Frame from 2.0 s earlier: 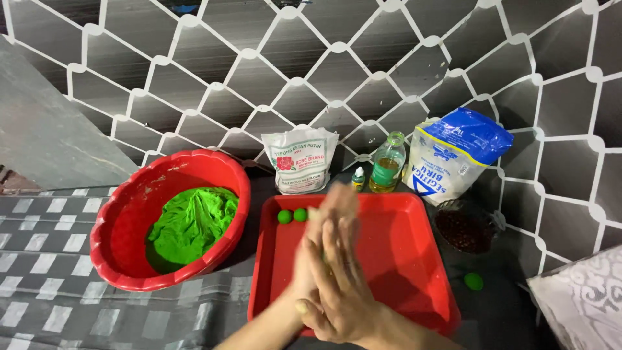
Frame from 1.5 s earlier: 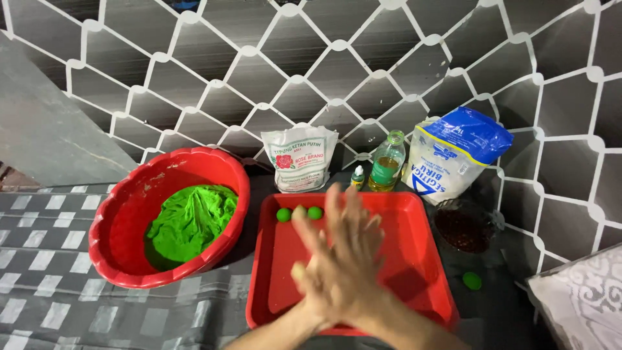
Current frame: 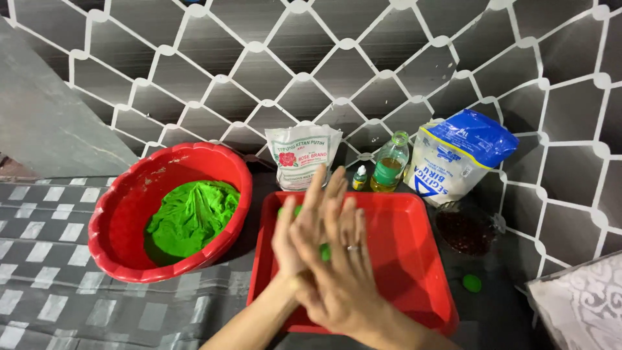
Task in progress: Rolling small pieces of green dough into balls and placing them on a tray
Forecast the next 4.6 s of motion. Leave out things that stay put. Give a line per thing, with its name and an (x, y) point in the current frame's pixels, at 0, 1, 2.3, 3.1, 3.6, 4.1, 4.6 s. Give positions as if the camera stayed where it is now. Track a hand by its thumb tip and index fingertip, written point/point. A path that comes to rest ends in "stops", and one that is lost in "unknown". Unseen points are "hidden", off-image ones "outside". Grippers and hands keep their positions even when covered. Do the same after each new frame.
small green dough ball: (325, 252) hidden (350, 257) (357, 267) (349, 263) (341, 260) (343, 269)
left hand: (286, 204)/(326, 172) (320, 251)/(357, 225) (327, 266)/(351, 206) (393, 331)/(392, 250) (396, 322)/(393, 243) (358, 257)/(355, 207) (333, 234)/(351, 206)
right hand: (298, 275)/(302, 218) (312, 247)/(326, 190) (379, 230)/(373, 188) (396, 222)/(366, 193) (397, 257)/(366, 221) (374, 263)/(351, 238) (346, 294)/(354, 229)

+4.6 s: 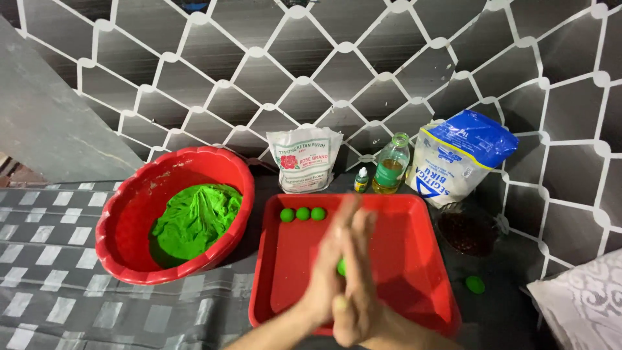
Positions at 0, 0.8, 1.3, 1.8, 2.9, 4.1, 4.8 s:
small green dough ball: (342, 266) hidden hidden (333, 256) hidden (356, 256) (351, 275)
left hand: (333, 232)/(351, 204) (284, 213)/(337, 194) (318, 238)/(347, 231) (301, 229)/(355, 215) (307, 238)/(353, 225) (364, 268)/(374, 226) (376, 284)/(369, 218)
right hand: (344, 290)/(352, 227) (286, 296)/(282, 241) (302, 269)/(305, 216) (309, 248)/(311, 200) (294, 282)/(309, 214) (393, 223)/(351, 205) (390, 238)/(352, 206)

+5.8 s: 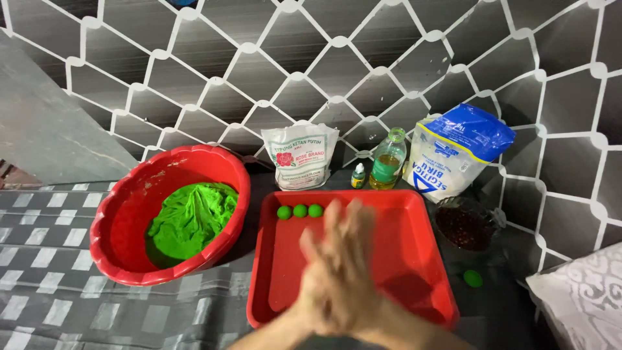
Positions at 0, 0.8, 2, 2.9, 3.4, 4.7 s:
small green dough ball: hidden hidden (342, 223) (330, 207) hidden (326, 205)
left hand: (308, 250)/(343, 237) (287, 215)/(329, 193) (218, 169)/(232, 142) (98, 182)/(108, 157) (196, 187)/(196, 160) (198, 198)/(200, 188)
right hand: (309, 294)/(307, 238) (285, 298)/(278, 244) (336, 234)/(330, 222) (328, 210)/(327, 191) (264, 183)/(254, 186) (223, 181)/(204, 166)

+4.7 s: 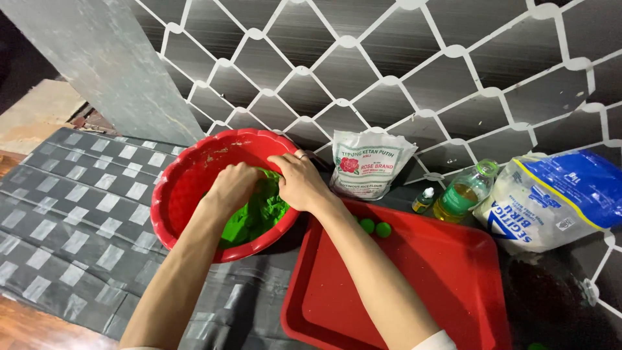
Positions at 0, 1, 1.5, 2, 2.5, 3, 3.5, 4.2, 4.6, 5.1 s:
small green dough piece: hidden hidden hidden hidden (232, 155) (160, 105) (286, 110) (399, 193) (401, 185) (403, 193)
left hand: (253, 189)/(257, 180) (240, 188)/(257, 179) (243, 172)/(244, 171) (230, 182)/(236, 189) (216, 155)/(234, 149) (159, 94)/(173, 94) (265, 95)/(315, 97) (393, 182)/(404, 213) (403, 186)/(422, 195) (406, 183)/(424, 178)
right hand: (283, 179)/(268, 161) (284, 179)/(272, 171) (282, 181)/(274, 174) (282, 180)/(273, 172) (283, 179)/(275, 173) (283, 179)/(274, 173) (345, 166)/(337, 150) (460, 210)/(438, 187) (450, 209)/(426, 189) (469, 213)/(445, 189)

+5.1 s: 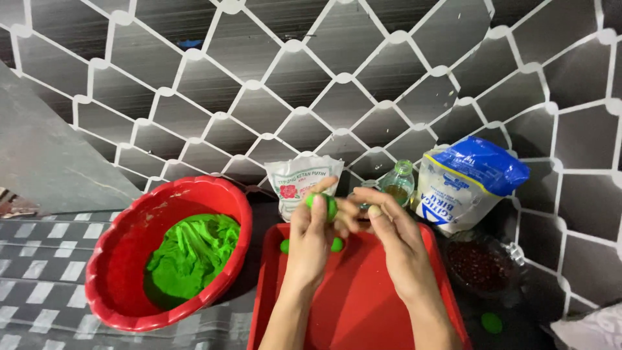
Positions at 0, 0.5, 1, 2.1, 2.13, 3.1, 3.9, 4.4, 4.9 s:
small green dough piece: (322, 205) (325, 208) (316, 206) (317, 206) (317, 206) (403, 201) (381, 216) (380, 215) (388, 208)
left hand: (320, 196)/(338, 187) (325, 199)/(342, 206) (311, 202)/(334, 213) (318, 204)/(333, 229) (316, 204)/(330, 227) (274, 218)/(313, 164) (314, 204)/(343, 186) (283, 199)/(348, 170) (253, 210)/(350, 171)
right hand: (373, 210)/(355, 193) (369, 211)/(353, 194) (367, 210)/(354, 189) (372, 211)/(356, 193) (371, 211)/(355, 194) (400, 200)/(393, 183) (375, 213)/(366, 212) (379, 212)/(376, 181) (385, 223)/(376, 190)

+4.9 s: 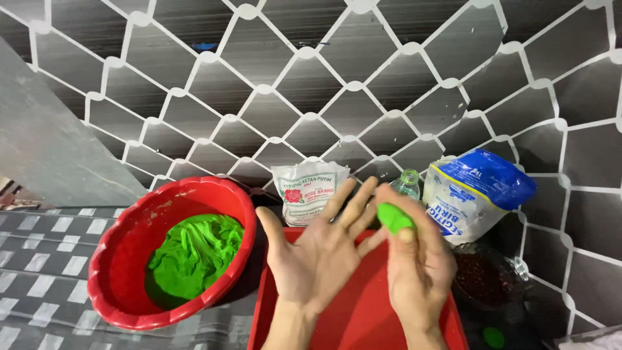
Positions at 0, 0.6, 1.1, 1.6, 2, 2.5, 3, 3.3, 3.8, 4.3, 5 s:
small green dough piece: (396, 219) (398, 221) (399, 223) (341, 223) (334, 217) (335, 213) (323, 220) (370, 215) (412, 211) (391, 217) (371, 219)
left hand: (261, 214)/(359, 180) (301, 223)/(371, 200) (355, 221)/(350, 187) (337, 222)/(353, 215) (349, 221)/(349, 200) (344, 215)/(355, 207) (321, 217)/(341, 237) (337, 262)/(368, 190) (271, 220)/(360, 180) (310, 238)/(391, 206) (283, 224)/(368, 188)
right hand: (393, 233)/(384, 200) (348, 232)/(339, 209) (399, 225)/(408, 186) (401, 220)/(376, 177) (414, 212)/(405, 182) (404, 219)/(398, 185) (386, 223)/(377, 193) (368, 227)/(358, 196) (419, 208)/(401, 204) (386, 223)/(394, 183) (375, 227)/(375, 187)

